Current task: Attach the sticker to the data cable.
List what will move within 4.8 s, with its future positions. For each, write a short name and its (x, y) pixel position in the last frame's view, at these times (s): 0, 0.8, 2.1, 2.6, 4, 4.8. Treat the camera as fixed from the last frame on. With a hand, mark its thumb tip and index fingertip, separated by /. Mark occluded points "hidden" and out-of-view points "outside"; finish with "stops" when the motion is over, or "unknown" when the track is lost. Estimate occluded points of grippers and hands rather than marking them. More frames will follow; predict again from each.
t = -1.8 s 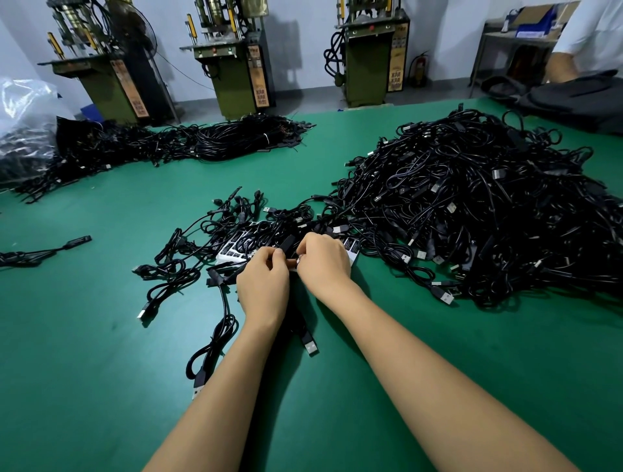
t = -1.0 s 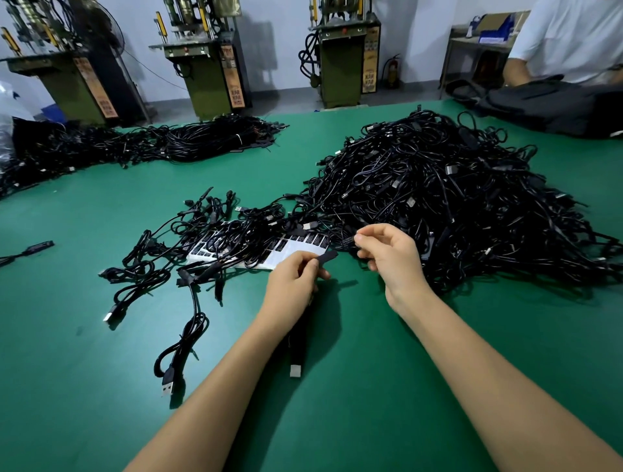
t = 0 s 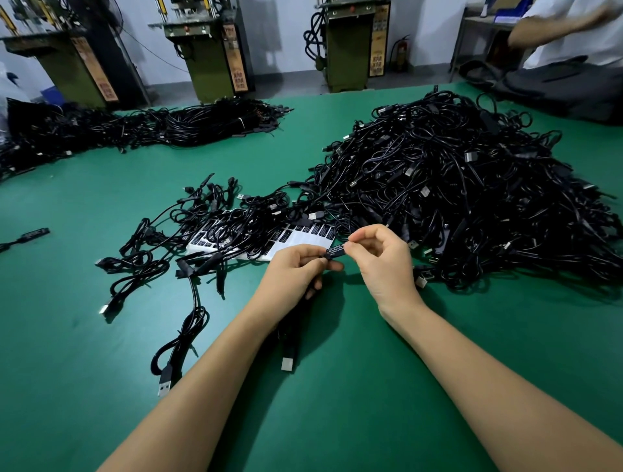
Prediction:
left hand: (322, 262)/(330, 257) (322, 260)/(336, 255) (325, 261)/(339, 253) (326, 258)/(339, 253) (323, 251)/(329, 249) (322, 244)/(329, 253)
right hand: (345, 244)/(350, 240) (346, 245)/(349, 240) (347, 246)/(347, 243) (347, 245)/(349, 242) (352, 232)/(348, 243) (337, 232)/(334, 251)

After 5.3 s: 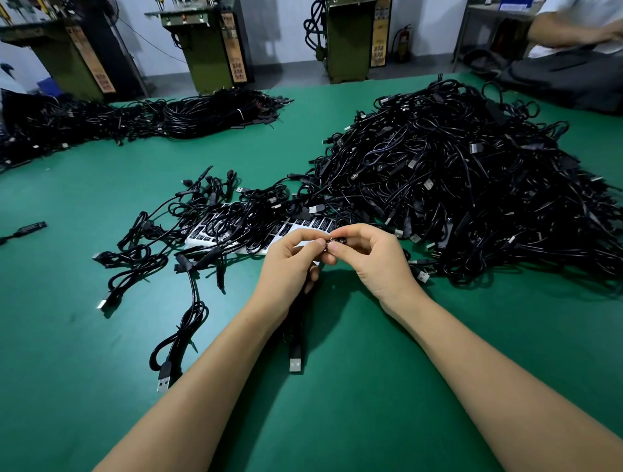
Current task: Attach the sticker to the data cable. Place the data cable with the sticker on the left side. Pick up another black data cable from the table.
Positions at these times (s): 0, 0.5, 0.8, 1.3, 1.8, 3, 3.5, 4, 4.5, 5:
black bundled USB cable: (295, 309) (289, 309) (279, 306) (76, 238) (109, 260) stops
small black printed sticker: (333, 241) (331, 245) (250, 211) (122, 157) hidden hidden hidden hidden hidden hidden
black bundled USB cable: hidden hidden hidden hidden hidden (321, 248) (326, 256) (312, 266) (305, 283) (308, 283)
left hand: (321, 242)/(331, 240) (325, 250)/(328, 245) (301, 242)/(305, 241) (104, 160)/(104, 162) (156, 204)/(147, 194) (289, 220)/(313, 227) (296, 232)/(305, 222) (264, 226)/(278, 230) (255, 230)/(265, 239) (252, 231)/(263, 238)
right hand: (328, 245)/(331, 237) (343, 241)/(331, 237) (353, 239)/(340, 236) (355, 240)/(341, 238) (353, 240)/(340, 237) (328, 246)/(329, 243) (332, 264)/(335, 257) (300, 272)/(326, 266) (354, 234)/(350, 238) (295, 223)/(282, 221)

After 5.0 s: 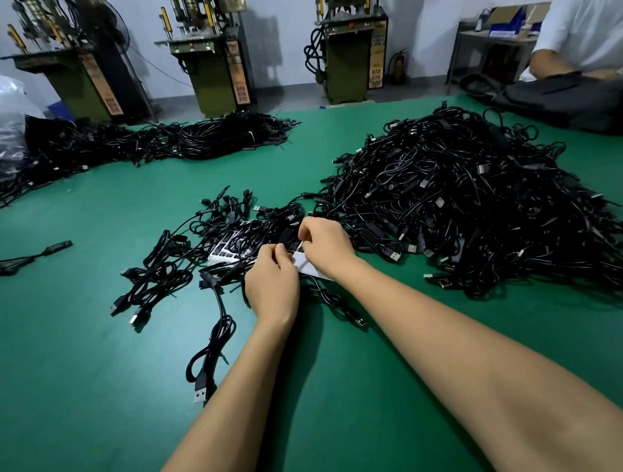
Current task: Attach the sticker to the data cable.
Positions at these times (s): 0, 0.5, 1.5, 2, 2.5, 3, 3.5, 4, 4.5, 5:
black bundled USB cable: (328, 297) (328, 297) (329, 297) (332, 296) (330, 322) (327, 325) stops
small black printed sticker: hidden hidden hidden (359, 248) (381, 242) (367, 250) (355, 261) stops
left hand: (274, 247)/(283, 255) (274, 247)/(283, 255) (275, 246)/(282, 258) (290, 242)/(301, 247) (332, 260)/(344, 262) (335, 261)/(347, 268) stops
right hand: (313, 240)/(301, 238) (316, 235)/(305, 234) (311, 239)/(307, 242) (367, 249)/(362, 248) (388, 247)/(386, 240) (372, 250)/(375, 248) (362, 257)/(363, 256) stops

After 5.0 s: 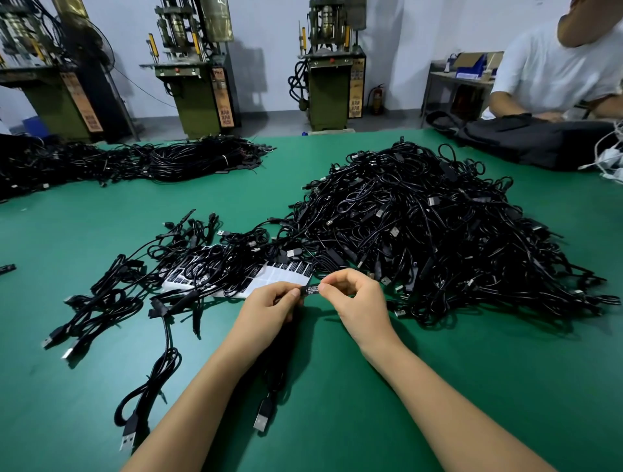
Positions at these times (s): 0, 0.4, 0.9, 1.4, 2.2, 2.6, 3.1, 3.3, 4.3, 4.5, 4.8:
black bundled USB cable: (278, 360) (278, 360) (277, 361) (276, 362) (276, 361) (275, 363) (262, 364) stops

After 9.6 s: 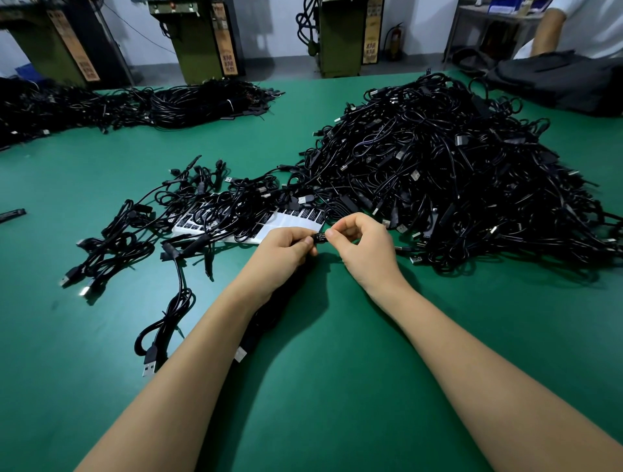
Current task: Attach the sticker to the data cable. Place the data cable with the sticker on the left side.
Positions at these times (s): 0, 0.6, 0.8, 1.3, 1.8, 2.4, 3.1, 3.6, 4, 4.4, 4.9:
black bundled USB cable: (268, 307) (269, 306) (269, 306) (269, 306) (269, 306) (267, 303) (274, 307) (273, 309) (188, 268) (98, 238) (87, 267)
small black printed sticker: (320, 236) (320, 237) (320, 236) (320, 237) (318, 236) (317, 230) (322, 232) (328, 233) (220, 198) hidden hidden
left hand: (307, 240)/(315, 253) (308, 239)/(316, 251) (308, 239)/(315, 252) (308, 238)/(316, 251) (309, 238)/(316, 251) (306, 234)/(315, 246) (322, 235)/(325, 235) (315, 232)/(321, 244) (202, 207)/(212, 205) (95, 196)/(99, 200) (312, 190)/(320, 174)
right hand: (328, 230)/(331, 231) (329, 230)/(332, 232) (329, 231)/(332, 232) (328, 231)/(332, 232) (323, 233)/(331, 233) (328, 220)/(331, 228) (329, 224)/(328, 232) (338, 226)/(328, 227) (356, 219)/(345, 218) (371, 218)/(364, 215) (394, 222)/(386, 211)

